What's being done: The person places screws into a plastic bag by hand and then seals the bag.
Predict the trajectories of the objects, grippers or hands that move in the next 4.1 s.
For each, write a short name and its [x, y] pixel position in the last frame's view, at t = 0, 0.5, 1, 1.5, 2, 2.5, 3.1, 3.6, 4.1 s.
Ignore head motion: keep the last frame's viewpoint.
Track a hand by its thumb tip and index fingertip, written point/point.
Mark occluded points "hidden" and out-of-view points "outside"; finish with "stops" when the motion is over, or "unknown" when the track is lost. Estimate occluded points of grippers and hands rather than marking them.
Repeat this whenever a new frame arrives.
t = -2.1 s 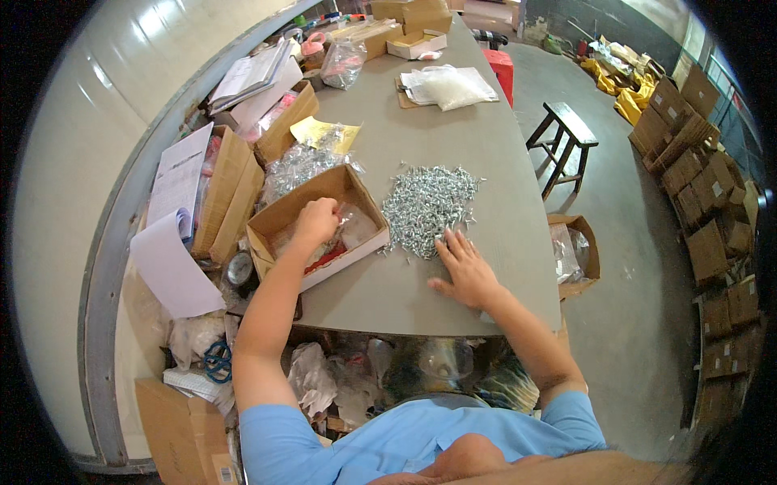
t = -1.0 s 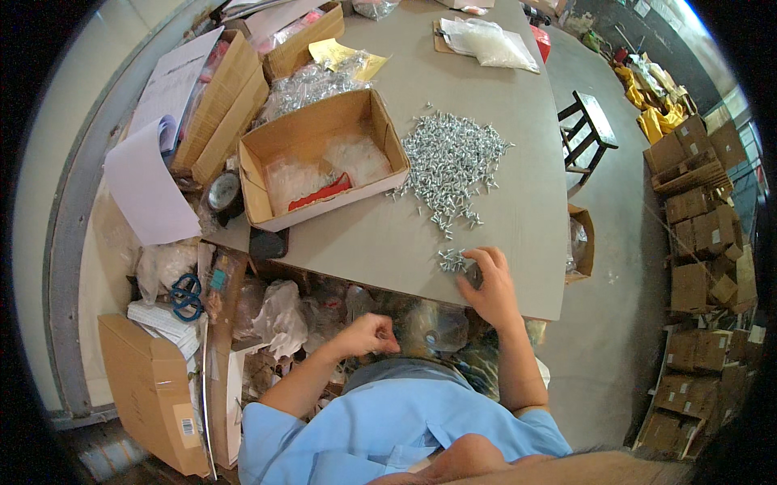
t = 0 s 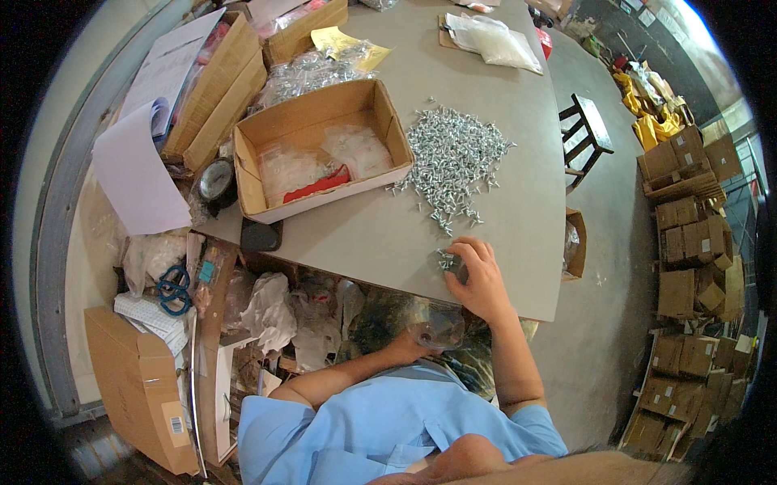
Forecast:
small clear plastic bag: hidden hidden hidden hidden hidden hidden hidden [393, 328] [413, 328]
clear plastic funnel: [436, 326] [436, 327] [439, 329] [438, 328] [440, 328] [439, 329] [430, 326] [419, 334] hidden
left hand: [441, 352]/[437, 336] [442, 352]/[436, 342] [442, 351]/[436, 342] [443, 353]/[436, 341] [441, 351]/[434, 338] [443, 353]/[434, 341] [431, 349]/[425, 338] [403, 353]/[410, 317] [412, 321]/[411, 315]
right hand: [453, 274]/[454, 250] [453, 268]/[456, 253] [442, 276]/[445, 261] [448, 264]/[452, 255] [440, 289]/[441, 277] [438, 241]/[446, 233] [440, 300]/[442, 292] [407, 347]/[408, 339] [426, 331]/[431, 323]

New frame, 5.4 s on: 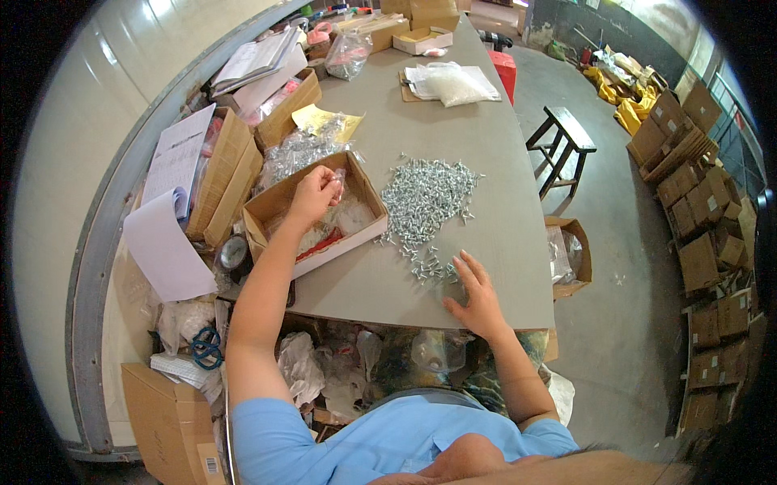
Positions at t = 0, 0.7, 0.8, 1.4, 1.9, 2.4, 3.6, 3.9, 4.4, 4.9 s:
small clear plastic bag: [336, 186] [378, 313] [389, 331] [393, 364] hidden hidden hidden hidden hidden hidden
left hand: [339, 188]/[334, 185] [378, 301]/[385, 289] [383, 318]/[389, 299] [404, 357]/[397, 359] [453, 383]/[450, 367] [458, 380]/[453, 365] [458, 378]/[452, 369] stops
right hand: [446, 302]/[454, 260] [453, 301]/[449, 277] [457, 306]/[456, 281] [453, 296]/[453, 286] [455, 322]/[454, 316] [440, 285]/[436, 274] [425, 287]/[431, 277] [423, 285]/[427, 277] [434, 307]/[438, 300] [432, 305]/[436, 299]

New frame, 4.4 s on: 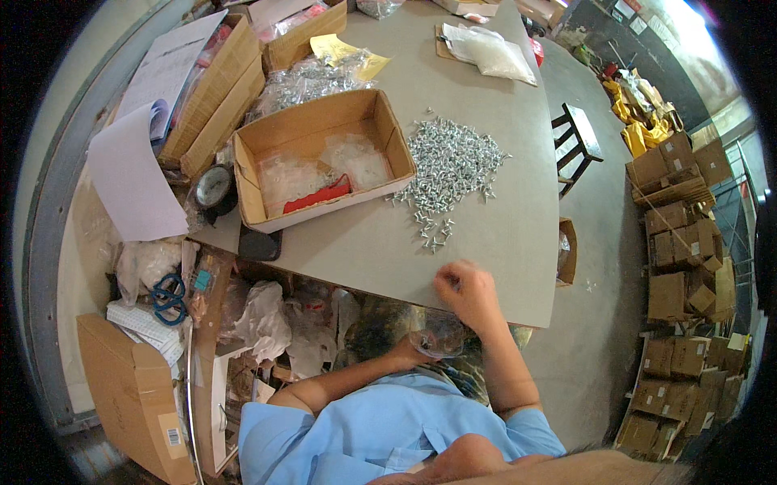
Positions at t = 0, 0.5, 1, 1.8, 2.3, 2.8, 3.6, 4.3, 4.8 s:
small clear plastic bag: hidden hidden hidden hidden [387, 342] [419, 335] hidden hidden hidden
small clear plastic bag: hidden hidden hidden hidden hidden hidden hidden [377, 159] [366, 330]
clear plastic funnel: [436, 336] [436, 337] [434, 335] [428, 334] [439, 339] [459, 348] stops
left hand: [439, 361]/[434, 349] [439, 359]/[430, 350] [442, 355]/[431, 351] [428, 357]/[424, 346] [402, 364]/[410, 332] [422, 320]/[416, 315] [362, 159]/[365, 147] [369, 143]/[374, 128] [386, 316]/[380, 315]
right hand: [438, 285]/[442, 278] [434, 282]/[439, 276] [444, 237]/[448, 231] [444, 307]/[446, 303] [402, 357]/[402, 348] [431, 329]/[436, 323] [438, 193]/[454, 166] [429, 278]/[454, 235] [444, 298]/[455, 260]

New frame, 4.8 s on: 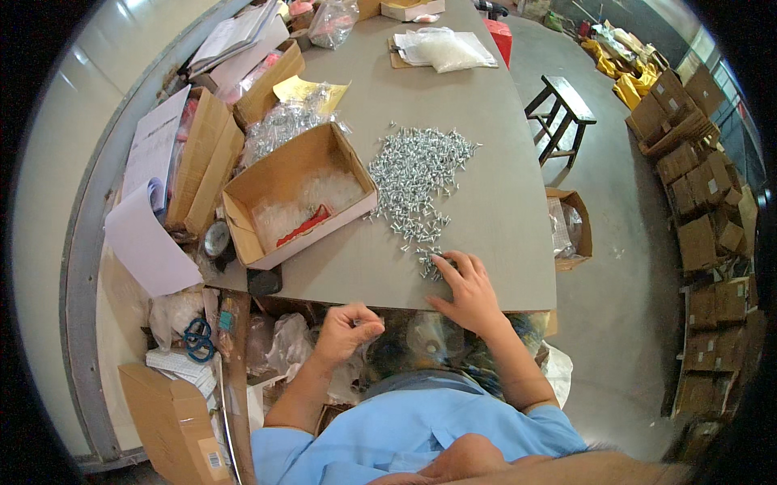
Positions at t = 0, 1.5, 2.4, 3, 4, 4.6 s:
left hand: [381, 325]/[377, 325] [453, 354]/[444, 352] stops
right hand: [439, 298]/[440, 260] [452, 315]/[451, 307] [447, 294]/[448, 280] [450, 305]/[448, 295] [429, 280]/[434, 267] [413, 276]/[418, 268]

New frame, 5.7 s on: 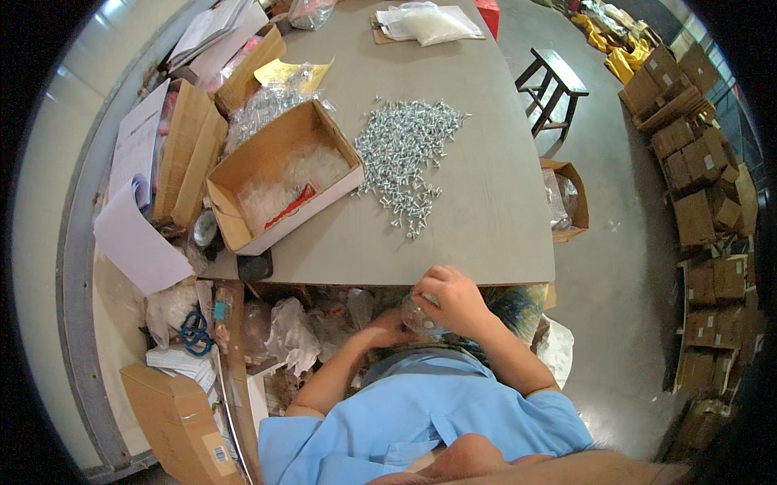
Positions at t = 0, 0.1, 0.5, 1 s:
small clear plastic bag: [406, 330] [391, 324] [391, 312] [411, 319]
clear plastic funnel: [424, 314] [418, 319] [421, 324] [425, 330]
left hand: [422, 341]/[417, 326] [402, 348]/[402, 328] [399, 318]/[402, 300] [406, 300]/[399, 300]
right hand: [419, 303]/[420, 297] [413, 325]/[409, 318] [407, 326]/[408, 316] [419, 311]/[423, 304]

